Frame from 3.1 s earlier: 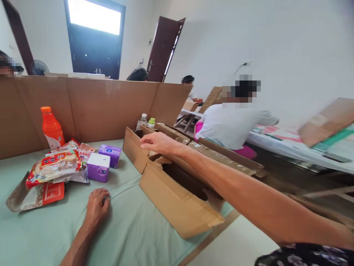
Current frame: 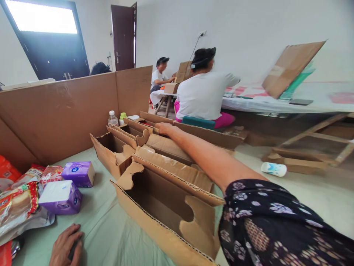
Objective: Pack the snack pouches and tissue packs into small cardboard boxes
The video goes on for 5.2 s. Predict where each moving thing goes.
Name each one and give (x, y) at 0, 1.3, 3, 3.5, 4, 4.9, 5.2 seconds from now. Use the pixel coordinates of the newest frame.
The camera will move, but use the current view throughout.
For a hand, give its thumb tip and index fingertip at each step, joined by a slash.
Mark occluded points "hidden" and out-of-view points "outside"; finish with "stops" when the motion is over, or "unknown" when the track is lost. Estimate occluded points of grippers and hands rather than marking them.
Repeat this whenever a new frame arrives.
right hand: (151, 133)/(152, 130) (151, 132)/(153, 128) (151, 134)/(153, 130) (150, 134)/(153, 131) (150, 133)/(153, 130) (151, 130)/(154, 129) (156, 125)/(155, 126)

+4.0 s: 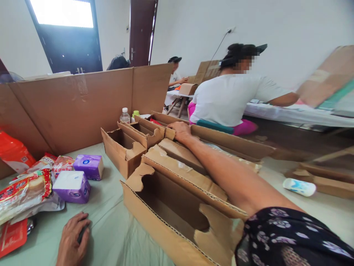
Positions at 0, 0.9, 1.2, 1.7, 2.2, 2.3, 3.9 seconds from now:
bunch of white and red snack pouches: (155, 122) (156, 122) (156, 120) (158, 119) (161, 118) (162, 117) hidden
left hand: (88, 227)/(90, 223) (87, 228)/(90, 222) (88, 228)/(90, 223) (87, 227)/(90, 223) (87, 228)/(89, 222) (87, 228)/(89, 222) (100, 232)/(98, 222)
right hand: (163, 132)/(166, 129) (164, 129)/(168, 128) (170, 124)/(169, 125) (173, 122)/(170, 124) (175, 117)/(173, 119) (176, 116)/(174, 117) unknown

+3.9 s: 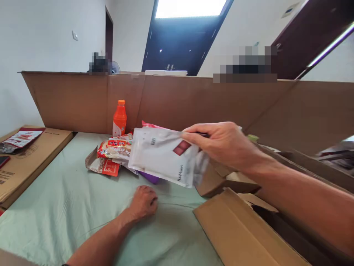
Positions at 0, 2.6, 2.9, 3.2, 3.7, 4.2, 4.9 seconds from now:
left hand: (160, 203)/(159, 195) (154, 189)/(152, 187) stops

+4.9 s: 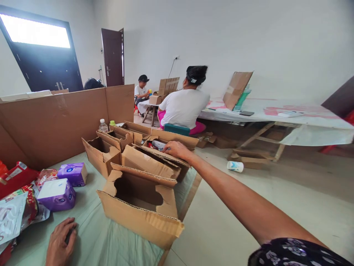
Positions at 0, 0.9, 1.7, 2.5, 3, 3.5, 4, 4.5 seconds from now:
bunch of red and white snack pouches: (155, 145) (155, 145) (155, 145) (155, 145) (155, 145) (155, 145) (155, 145) (171, 135)
cardboard box with taped flap: (150, 161) (150, 161) (150, 161) (150, 161) (150, 161) (153, 167) stops
left hand: (74, 230)/(76, 226) (74, 230)/(76, 226) (74, 230)/(77, 227) (67, 229)/(70, 223) (148, 148)/(158, 144) (153, 149)/(154, 146) (154, 151)/(152, 145) unknown

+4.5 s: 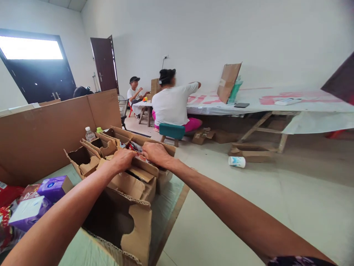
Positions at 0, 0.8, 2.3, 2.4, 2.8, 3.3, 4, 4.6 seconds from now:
bunch of red and white snack pouches: (136, 148) (141, 154) hidden (33, 252) outside outside outside outside
cardboard box with taped flap: (133, 180) (133, 183) hidden hidden outside stops
right hand: (145, 153)/(146, 154) (148, 162)/(149, 164) unknown

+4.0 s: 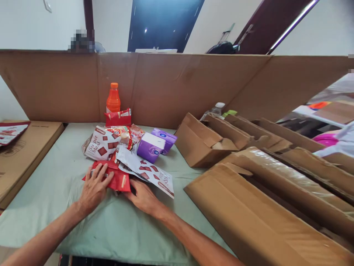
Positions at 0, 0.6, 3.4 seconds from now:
bunch of red and white snack pouches: (130, 174) (128, 169) (126, 159)
open cardboard box with notched flaps: (260, 222) (260, 222) (245, 188)
left hand: (103, 183)/(113, 173) (94, 173)/(100, 158) (219, 177)/(200, 150)
right hand: (124, 190)/(120, 185) (114, 192)/(113, 190) (290, 257)/(285, 235)

